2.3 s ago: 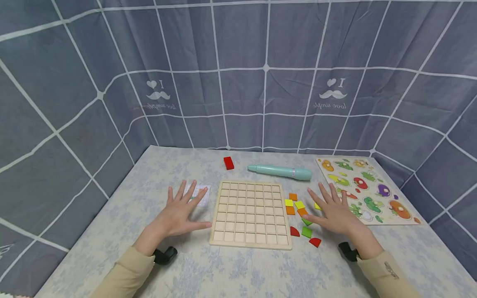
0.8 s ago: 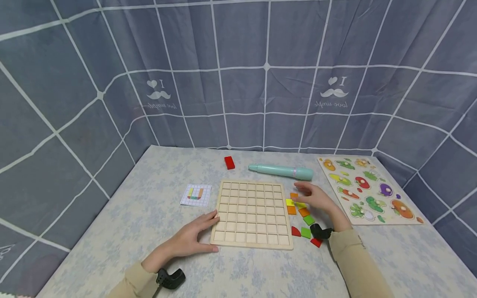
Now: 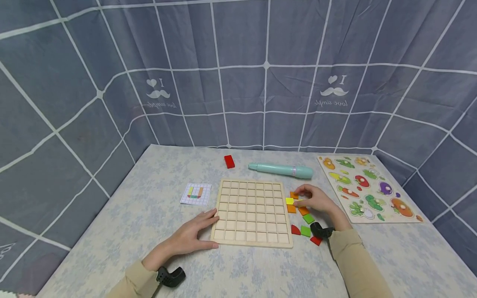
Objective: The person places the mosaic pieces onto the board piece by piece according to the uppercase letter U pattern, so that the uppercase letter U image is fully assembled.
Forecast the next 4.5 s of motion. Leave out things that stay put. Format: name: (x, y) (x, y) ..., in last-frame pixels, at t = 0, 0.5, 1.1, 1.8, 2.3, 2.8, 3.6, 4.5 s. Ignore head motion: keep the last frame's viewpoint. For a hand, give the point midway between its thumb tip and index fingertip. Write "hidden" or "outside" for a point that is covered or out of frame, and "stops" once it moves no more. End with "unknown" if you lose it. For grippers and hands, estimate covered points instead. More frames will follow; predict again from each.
yellow square tile: (300, 202) (300, 201) (300, 200) (302, 198) (296, 188) (266, 186) (231, 185) (233, 190)
right hand: (292, 199) (296, 202) (297, 201) (298, 200) (291, 191) (261, 188) (226, 187) (228, 192)

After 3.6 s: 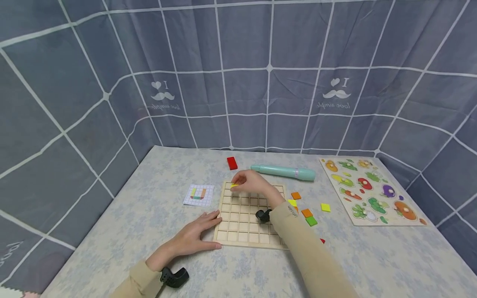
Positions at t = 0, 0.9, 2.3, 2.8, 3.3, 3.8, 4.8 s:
right hand: (229, 188) (231, 193) (232, 193) (251, 183) (288, 183) (294, 194) (291, 202)

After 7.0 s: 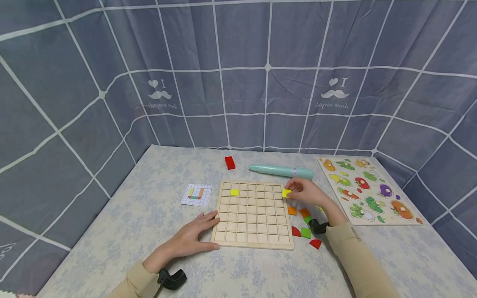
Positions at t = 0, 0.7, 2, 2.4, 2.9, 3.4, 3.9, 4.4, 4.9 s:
yellow square tile: (286, 193) (258, 187) (234, 199) stops
right hand: (284, 194) (255, 189) (232, 200) (232, 199) (231, 199) (231, 199) (234, 199) (252, 193) (287, 192)

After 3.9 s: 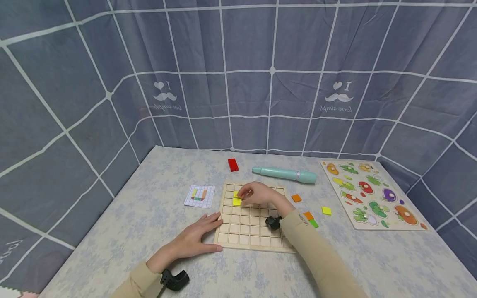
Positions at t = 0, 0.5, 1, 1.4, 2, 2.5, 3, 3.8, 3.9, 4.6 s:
right hand: (237, 201) (255, 194) (290, 195) (307, 200) (320, 204) (320, 207) (319, 209) (320, 211) (320, 211) (315, 212)

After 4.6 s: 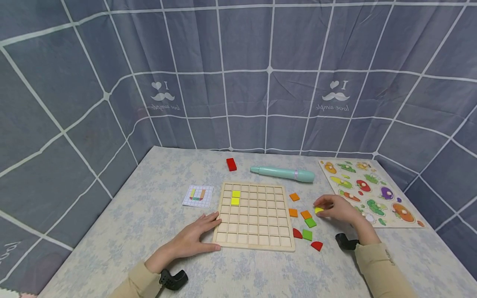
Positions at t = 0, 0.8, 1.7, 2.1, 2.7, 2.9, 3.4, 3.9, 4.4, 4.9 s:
yellow square tile: (318, 210) (311, 207) (272, 189) (250, 193) (233, 202) (233, 205) (233, 207) stops
right hand: (313, 211) (306, 207) (267, 189) (245, 193) (227, 203) (226, 205) (227, 209) (227, 209) (227, 209) (237, 199)

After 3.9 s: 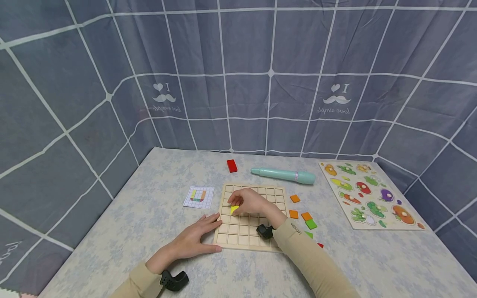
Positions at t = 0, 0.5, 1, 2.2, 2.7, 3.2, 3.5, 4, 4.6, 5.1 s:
red quarter-circle tile: (298, 236) (298, 236) (298, 236) (298, 236) (298, 236) (297, 234) (296, 234) (297, 232) (298, 231) (297, 225)
right hand: (227, 210) (227, 210) (237, 200) (287, 212) (293, 229) (295, 233) (295, 234) (295, 234) (296, 233) (296, 228)

